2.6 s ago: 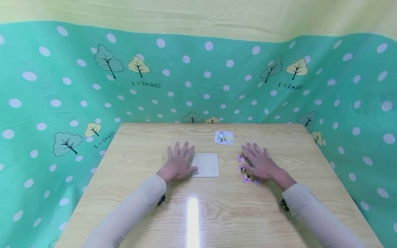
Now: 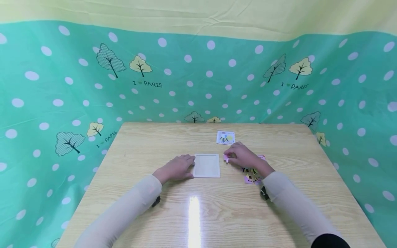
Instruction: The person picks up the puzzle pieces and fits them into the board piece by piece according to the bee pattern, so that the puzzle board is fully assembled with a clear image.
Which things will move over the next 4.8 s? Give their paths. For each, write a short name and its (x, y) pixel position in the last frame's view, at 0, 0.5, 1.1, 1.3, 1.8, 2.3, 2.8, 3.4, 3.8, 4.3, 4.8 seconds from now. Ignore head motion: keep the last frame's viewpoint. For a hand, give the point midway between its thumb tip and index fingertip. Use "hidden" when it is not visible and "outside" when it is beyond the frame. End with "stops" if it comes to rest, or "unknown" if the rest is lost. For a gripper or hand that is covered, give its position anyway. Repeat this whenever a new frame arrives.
pink corner puzzle piece with red flower: (226, 158) (215, 159) (201, 160) stops
pink edge puzzle piece: hidden (253, 158) (253, 158) (253, 158) (253, 158) (253, 158) (252, 158) (252, 158) (252, 159) (245, 157) (227, 157)
right hand: (224, 159) (212, 158) (197, 159) (196, 159) (196, 160) (208, 156) (235, 157) (252, 159) (252, 160) (244, 158) (226, 159)

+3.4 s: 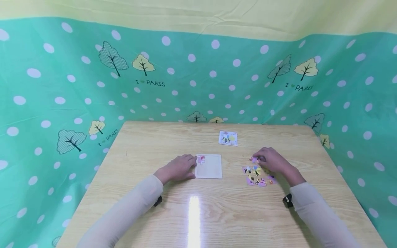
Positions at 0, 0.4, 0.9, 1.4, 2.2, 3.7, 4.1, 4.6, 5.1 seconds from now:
pink edge puzzle piece: (254, 160) (254, 160) (248, 158) (230, 158) (210, 159) stops
right hand: (254, 161) (255, 161) (247, 159) (228, 159) (209, 160) (205, 159) (211, 156) (229, 156) (249, 153)

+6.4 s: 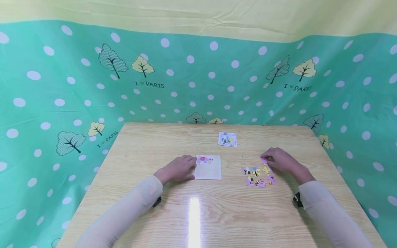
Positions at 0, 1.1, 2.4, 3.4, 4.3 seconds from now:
pink corner puzzle piece with dark spots: (264, 161) (234, 159) (215, 160) stops
right hand: (263, 161) (232, 160) (212, 162) (212, 163) (230, 162)

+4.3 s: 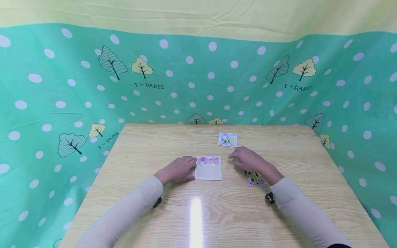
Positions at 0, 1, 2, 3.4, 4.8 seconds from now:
puzzle piece with black bee tail: (247, 172) (246, 171) (239, 167) (202, 168) (201, 167)
right hand: (230, 162) (244, 173) (236, 169) (199, 169) (198, 169)

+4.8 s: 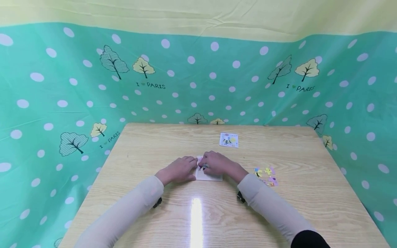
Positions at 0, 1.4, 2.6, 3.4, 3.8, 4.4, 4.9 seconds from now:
puzzle piece with bee stripes and blue wing: (258, 172) hidden (258, 173) (252, 170) (242, 170) (227, 170) (217, 169)
right hand: (199, 169) (237, 163) (256, 175) (251, 171) (241, 170) (225, 170) (214, 170)

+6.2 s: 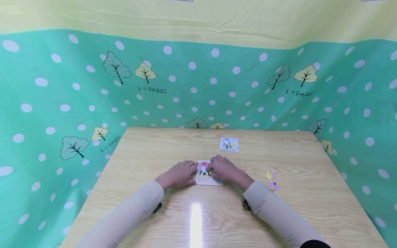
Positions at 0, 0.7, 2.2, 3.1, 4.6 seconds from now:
yellow puzzle piece with bee face: (269, 176) (269, 176) hidden (269, 176) (251, 171)
right hand: (207, 174) (215, 169) (253, 171) (268, 177) (251, 172)

